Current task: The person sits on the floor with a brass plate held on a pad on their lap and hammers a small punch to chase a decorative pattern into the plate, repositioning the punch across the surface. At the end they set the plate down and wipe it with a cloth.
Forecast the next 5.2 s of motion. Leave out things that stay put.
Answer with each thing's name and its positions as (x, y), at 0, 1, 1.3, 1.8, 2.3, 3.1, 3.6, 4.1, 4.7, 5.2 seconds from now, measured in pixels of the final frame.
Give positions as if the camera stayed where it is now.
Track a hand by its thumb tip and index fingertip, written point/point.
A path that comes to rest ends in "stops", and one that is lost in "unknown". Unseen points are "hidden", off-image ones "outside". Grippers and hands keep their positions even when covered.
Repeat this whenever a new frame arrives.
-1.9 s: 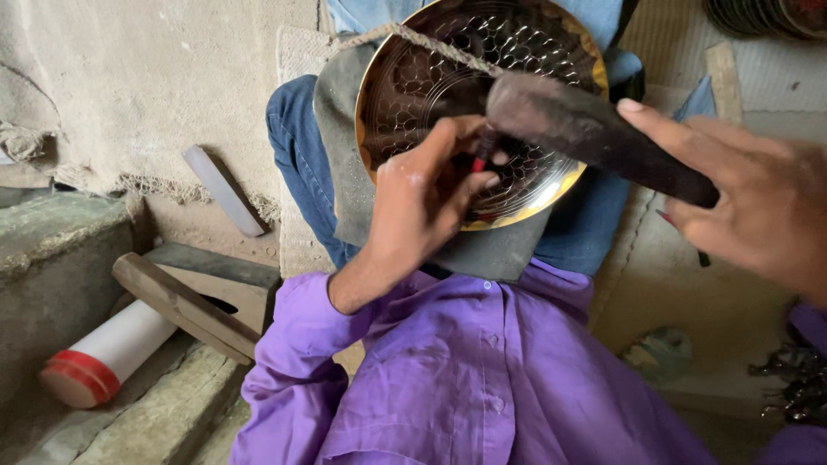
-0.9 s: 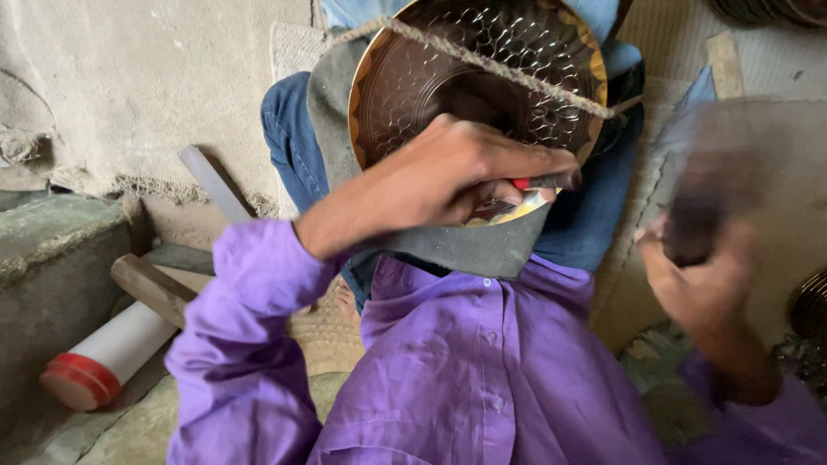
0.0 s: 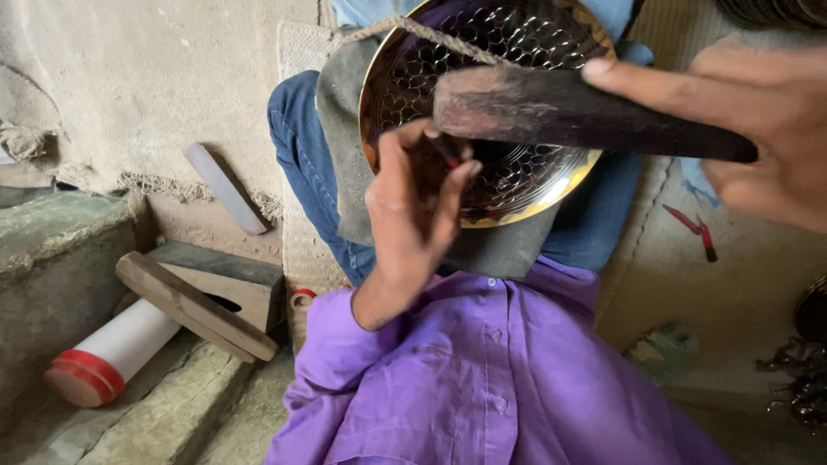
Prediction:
dark wooden mallet: (588, 112) (653, 237) (622, 267) (698, 294) (599, 257) (608, 108) (642, 133) (645, 163) (581, 108) (575, 90)
metal punch with red tape: (445, 150) (540, 201) (535, 230) (540, 218) (534, 227) (474, 134) (517, 152) (532, 165) (436, 140) (430, 139)
left hand: (467, 155)/(437, 130) (503, 208)/(569, 187) (509, 235)/(572, 232) (508, 222)/(576, 220) (504, 230)/(572, 226) (478, 160)/(479, 112) (488, 172)/(527, 121) (471, 174)/(559, 137) (454, 151)/(426, 108) (458, 147)/(420, 127)
right hand: (713, 137)/(618, 70) (606, 263)/(677, 230) (594, 263)/(613, 258) (606, 267)/(690, 281) (600, 256)/(613, 254) (659, 189)/(668, 97) (685, 189)/(699, 115) (676, 216)/(713, 179) (701, 153)/(637, 65) (708, 130)/(617, 55)

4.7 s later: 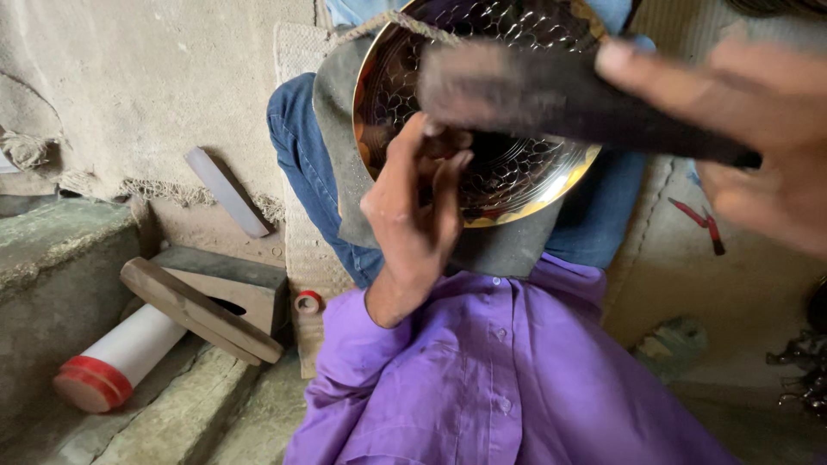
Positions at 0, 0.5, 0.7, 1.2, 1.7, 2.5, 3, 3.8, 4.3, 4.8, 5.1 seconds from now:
dark wooden mallet: (584, 103) (577, 85) (600, 52) (607, 77) (682, 97) (669, 77) (644, 115) (596, 64) (612, 130) (631, 160) (755, 151)
metal punch with red tape: (437, 139) (430, 139) (432, 139) (465, 125) (500, 129) (495, 130) (493, 134) (453, 128) (493, 147) (505, 137) (510, 145)
left hand: (455, 150)/(426, 107) (459, 145)/(421, 127) (460, 149)/(421, 120) (474, 145)/(459, 103) (494, 154)/(504, 102) (496, 154)/(503, 99) (482, 159)/(499, 102) (462, 148)/(448, 97) (490, 160)/(505, 109) (497, 163)/(528, 110) (490, 165)/(532, 111)
right hand: (708, 146)/(640, 58) (715, 122)/(620, 48) (716, 135)/(667, 31) (739, 140)/(660, 41) (715, 179)/(757, 82) (707, 162)/(714, 62) (685, 191)/(709, 117) (688, 142)/(617, 46) (681, 200)/(669, 101) (629, 229)/(679, 155) (667, 208)/(715, 177)

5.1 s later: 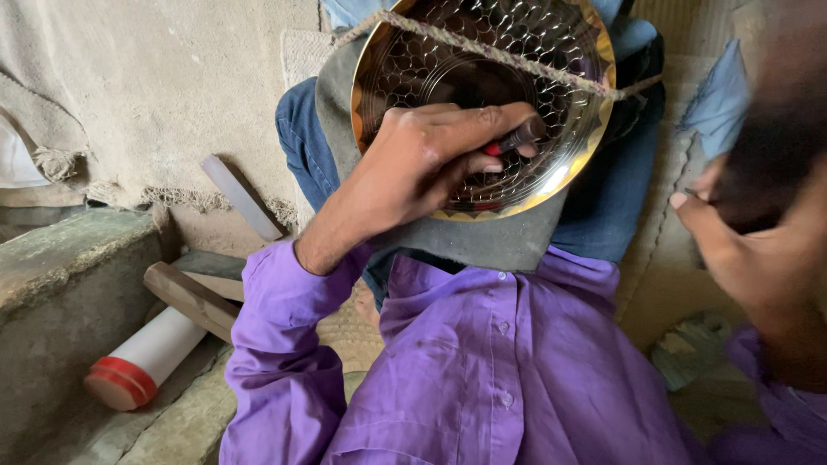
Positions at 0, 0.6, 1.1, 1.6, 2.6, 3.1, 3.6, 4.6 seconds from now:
dark wooden mallet: (773, 136) (596, 107) (529, 102) (542, 72) (674, 162) (604, 217) (635, 195) (555, 108)
metal punch with red tape: (512, 139) (482, 133) (410, 159) (414, 153) (520, 161) (529, 191) (501, 154) (430, 145)
left hand: (493, 161)/(532, 104) (469, 155)/(485, 92) (437, 162)/(397, 142) (445, 159)/(404, 139) (458, 180)/(534, 133) (475, 198)/(558, 169) (495, 173)/(521, 115) (442, 161)/(422, 115)
right hand: (682, 198)/(731, 165) (669, 185)/(642, 78) (682, 111)/(563, 59) (711, 101)/(595, 35) (636, 242)/(676, 172) (600, 259)/(636, 234) (619, 246)/(684, 197) (677, 155)/(588, 78)

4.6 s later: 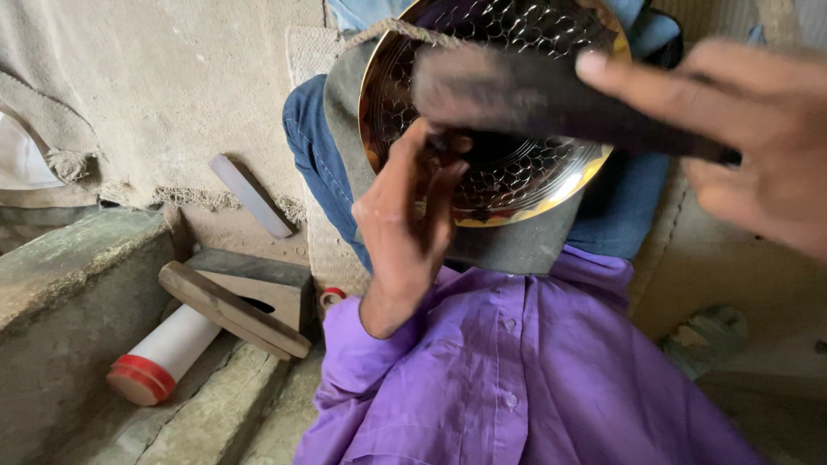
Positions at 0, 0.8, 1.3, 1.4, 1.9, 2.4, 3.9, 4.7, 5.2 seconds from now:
dark wooden mallet: (569, 103) (601, 103) (675, 147) (627, 174) (647, 172) (610, 141) (765, 234) (607, 222) (617, 225)
metal punch with red tape: (441, 145) (469, 144) (519, 154) (521, 160) (506, 152) (488, 149) (504, 149) (529, 189) (528, 197)
left hand: (453, 160)/(432, 115) (470, 167)/(468, 112) (497, 184)/(529, 123) (480, 187)/(533, 130) (484, 172)/(535, 120) (481, 170)/(502, 106) (485, 178)/(519, 114) (496, 202)/(568, 178) (490, 215)/(561, 182)
right hand: (696, 150)/(604, 73) (695, 157)/(649, 45) (661, 234)/(690, 140) (655, 245)/(683, 157) (629, 239)/(683, 166) (662, 197)/(686, 112) (669, 239)/(701, 241) (580, 272)/(641, 235) (604, 263)/(655, 233)

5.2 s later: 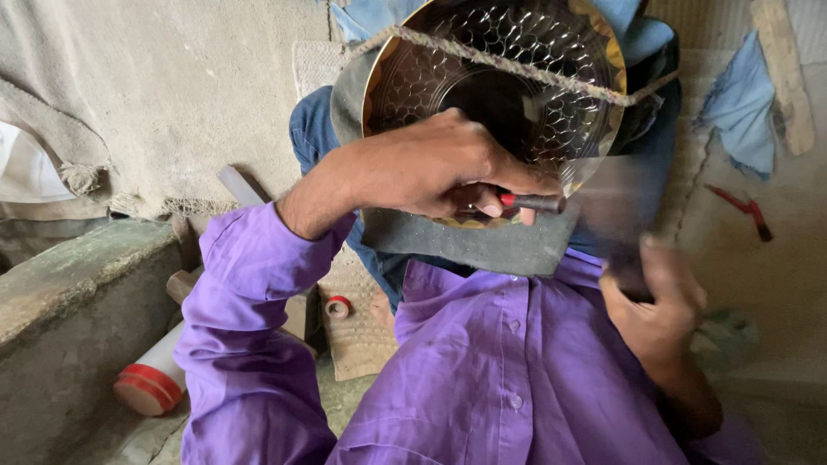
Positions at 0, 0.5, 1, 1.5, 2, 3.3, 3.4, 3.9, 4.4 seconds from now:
dark wooden mallet: (620, 230) (636, 163) (588, 82) (682, 98) (631, 197) (631, 229) (618, 219) (629, 107) (457, 176)
metal punch with red tape: (530, 201) (509, 158) (435, 141) (496, 149) (516, 171) (522, 195) (517, 187) (467, 126) (306, 164)
left hand: (493, 220)/(562, 186) (480, 185)/(524, 125) (446, 160)/(430, 119) (478, 175)/(497, 110) (485, 190)/(542, 143) (484, 209)/(555, 180) (482, 205)/(544, 169) (442, 165)/(461, 106) (333, 169)/(277, 145)
right hand: (608, 269)/(659, 237) (644, 243)/(689, 164) (661, 154)/(627, 52) (663, 184)/(699, 135) (620, 261)/(659, 215) (587, 276)/(653, 236) (594, 275)/(646, 224) (638, 197)/(654, 94) (503, 394)/(523, 192)

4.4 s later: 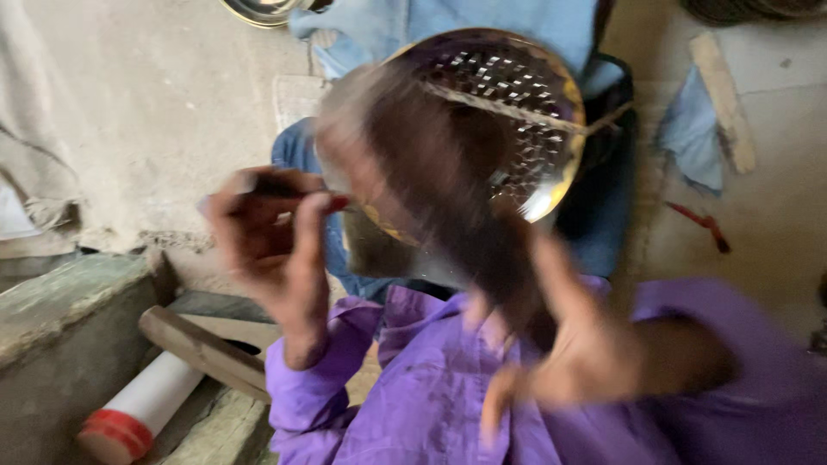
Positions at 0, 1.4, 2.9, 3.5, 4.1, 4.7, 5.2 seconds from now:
dark wooden mallet: (439, 200) (684, 62) (760, 121) (684, 188) (683, 214) (630, 186) (586, 91)
metal punch with red tape: (291, 192) (379, 200) (510, 170) (542, 195) (542, 207) (526, 194) (456, 169)
left hand: (317, 197)/(261, 175) (380, 215)/(376, 180) (508, 201)/(511, 139) (485, 213)/(566, 166) (499, 217)/(566, 180) (499, 214)/(546, 160) (469, 191)/(450, 144)
right hand: (494, 414)/(502, 213) (590, 122)/(666, 63) (691, 204)/(724, 162) (648, 269)/(704, 198) (634, 265)/(728, 221) (638, 251)/(666, 191) (662, 176)/(605, 83)

